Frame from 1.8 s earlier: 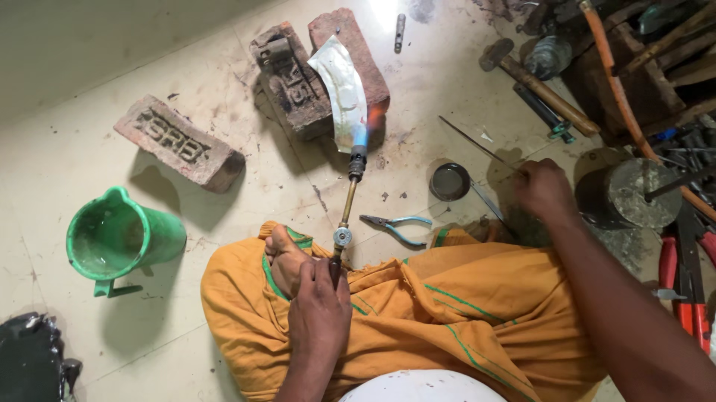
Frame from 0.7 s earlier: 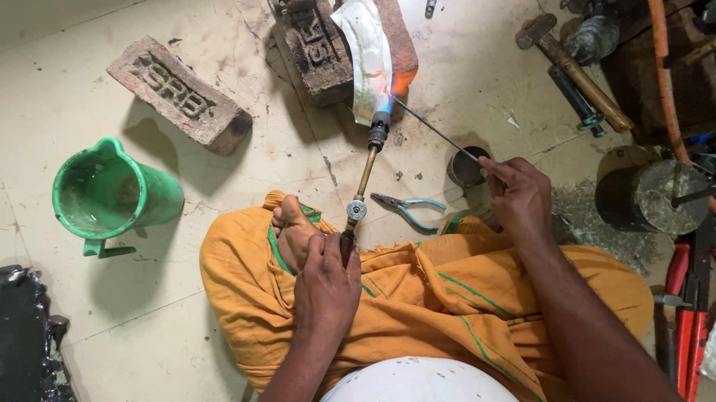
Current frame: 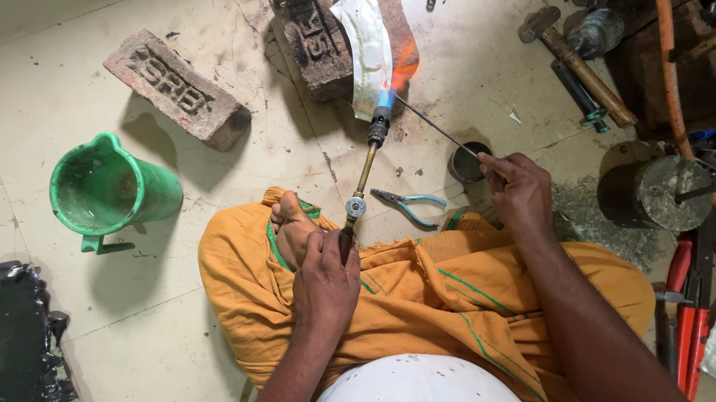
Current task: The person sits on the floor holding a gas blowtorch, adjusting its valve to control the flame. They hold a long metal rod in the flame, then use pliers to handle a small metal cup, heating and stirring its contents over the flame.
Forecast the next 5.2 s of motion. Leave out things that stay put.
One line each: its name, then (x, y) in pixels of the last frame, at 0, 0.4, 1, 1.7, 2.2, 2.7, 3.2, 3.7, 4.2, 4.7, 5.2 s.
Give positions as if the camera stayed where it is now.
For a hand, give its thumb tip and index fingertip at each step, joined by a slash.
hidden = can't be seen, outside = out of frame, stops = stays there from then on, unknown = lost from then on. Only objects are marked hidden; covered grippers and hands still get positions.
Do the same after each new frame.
brass gas blowtorch: (360, 190) (360, 190) (321, 185) (332, 198) (316, 210) (342, 206) (354, 217) (347, 199) (343, 200) (348, 204) (348, 205)
long metal rod with looped end: (477, 156) (476, 156) (474, 152) (473, 159) (455, 196) (430, 225) (434, 231) stops
steel tweezers: (510, 192) (510, 192) (510, 192) (510, 192) (510, 192) (510, 192) (520, 200) (479, 154) (429, 151) (404, 161) (460, 99)
left hand: (355, 246)/(338, 233) (356, 248)/(337, 232) (332, 241)/(318, 237) (331, 261)/(319, 245) (316, 274)/(301, 257) (338, 267)/(323, 250) (337, 281)/(322, 253) (344, 257)/(328, 238) (343, 258)/(329, 238) stops
right hand: (491, 169)/(481, 155) (487, 168)/(481, 155) (490, 165)/(481, 153) (488, 173)/(486, 164) (466, 204)/(461, 194) (444, 255)/(433, 225) (521, 193)/(532, 182) (493, 170)/(499, 158) (410, 155)/(411, 147) (395, 163)/(392, 153) (446, 91)/(448, 86)

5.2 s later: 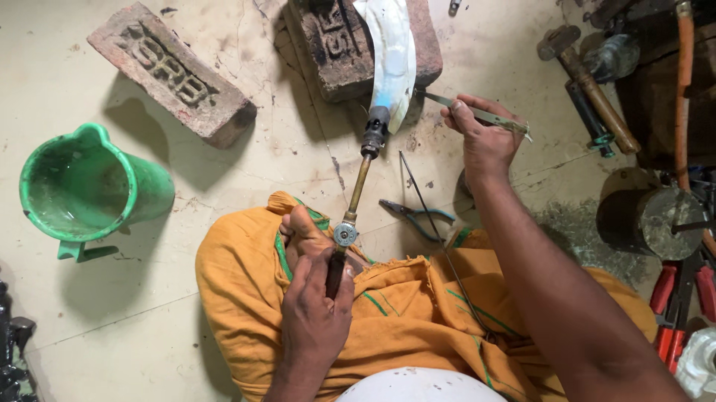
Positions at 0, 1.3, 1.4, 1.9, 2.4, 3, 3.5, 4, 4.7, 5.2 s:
brass gas blowtorch: (352, 212) (355, 198) (355, 196) (355, 199) stops
long metal rod with looped end: (441, 246) (441, 246) (440, 244) (501, 198) (485, 173) stops
steel tweezers: (475, 113) (455, 204) stops
left hand: (346, 273)/(330, 248) (341, 260)/(330, 235) (340, 258)/(328, 234) (339, 258)/(325, 228) (338, 262)/(325, 236) stops
right hand: (459, 101)/(461, 96) (447, 244)/(442, 216) (431, 239)/(433, 217) (488, 217)/(488, 190) (483, 186)/(471, 163) (479, 184)/(469, 160) stops

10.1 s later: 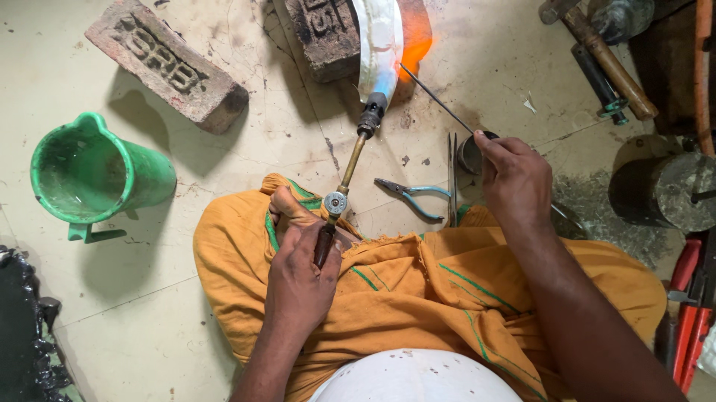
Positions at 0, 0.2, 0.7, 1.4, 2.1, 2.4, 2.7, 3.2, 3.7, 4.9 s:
brass gas blowtorch: (343, 185) (343, 185) (345, 185) (345, 184) (340, 185) (343, 185) (340, 184) (334, 185) (340, 184) (330, 167)
long metal rod with looped end: (487, 146) (485, 149) (486, 147) (487, 152) (486, 154) (487, 156) (487, 155) (485, 147) (485, 145) (420, 225)
left hand: (336, 246)/(325, 223) (336, 246)/(324, 222) (335, 249)/(322, 222) (336, 248)/(325, 223) (333, 246)/(321, 224) (333, 248)/(322, 223) (332, 247)/(322, 225) (332, 245)/(319, 223) (333, 245)/(321, 224) (327, 232)/(318, 215)
right hand: (486, 152)/(476, 134) (485, 155)/(474, 136) (486, 155)/(477, 137) (487, 159)/(477, 139) (486, 161)/(476, 141) (487, 163)/(477, 143) (487, 164)/(477, 143) (486, 153)/(476, 135) (484, 151)/(475, 131) (453, 192)/(457, 187)

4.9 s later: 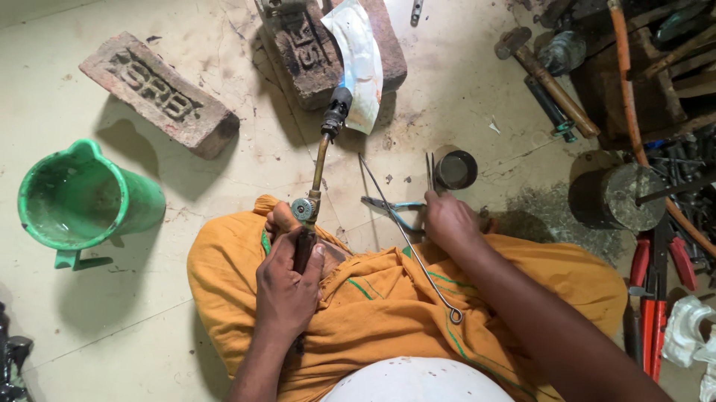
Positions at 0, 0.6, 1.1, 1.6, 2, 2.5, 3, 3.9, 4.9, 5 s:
brass gas blowtorch: (315, 190) (275, 202) (272, 207) (265, 207) (270, 203) (271, 196) (324, 173) (315, 182) stops
long metal rod with looped end: (407, 240) (407, 240) (407, 240) (407, 240) (407, 240) (407, 240) (407, 240) (454, 157) (444, 124) (443, 125)
steel tweezers: (432, 190) (441, 134) (420, 101) (414, 103) (408, 89) (355, 121) (425, 192) (415, 202) stops
curved silver metal sheet: (360, 65) (360, 65) (360, 65) (357, 63) (361, 39) (369, 53) stops
left hand: (315, 252)/(305, 236) (292, 259)/(290, 242) (290, 265)/(284, 248) (287, 262)/(279, 246) (288, 261)/(283, 245) (290, 251)/(285, 239) (323, 233)/(309, 224) (315, 239)/(301, 227) stops
right hand: (431, 211)/(434, 206) (448, 149)/(444, 133) (428, 108)/(422, 106) (415, 104)/(411, 106) (412, 88)/(406, 88) (357, 115)/(352, 114) (422, 194)/(429, 183) (457, 184)/(445, 153) (445, 143)/(430, 127) (443, 141)/(431, 127)

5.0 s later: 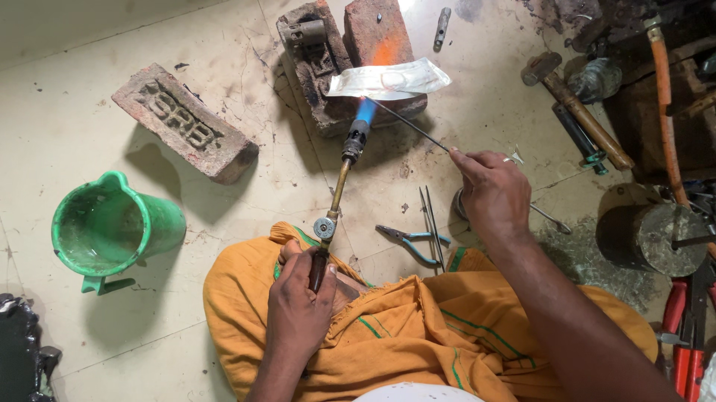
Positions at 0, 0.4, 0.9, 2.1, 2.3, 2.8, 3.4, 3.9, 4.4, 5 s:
long metal rod with looped end: (463, 161) (466, 160) (467, 159) (471, 160) (472, 160) (476, 159) (478, 158) (471, 161) (465, 159) (464, 158)
right hand: (464, 167)/(452, 153) (469, 169)/(456, 153) (469, 168)/(456, 152) (472, 166)/(461, 153) (475, 167)/(463, 151) (477, 165)/(468, 151) (478, 164)/(468, 150) (470, 167)/(458, 152) stops

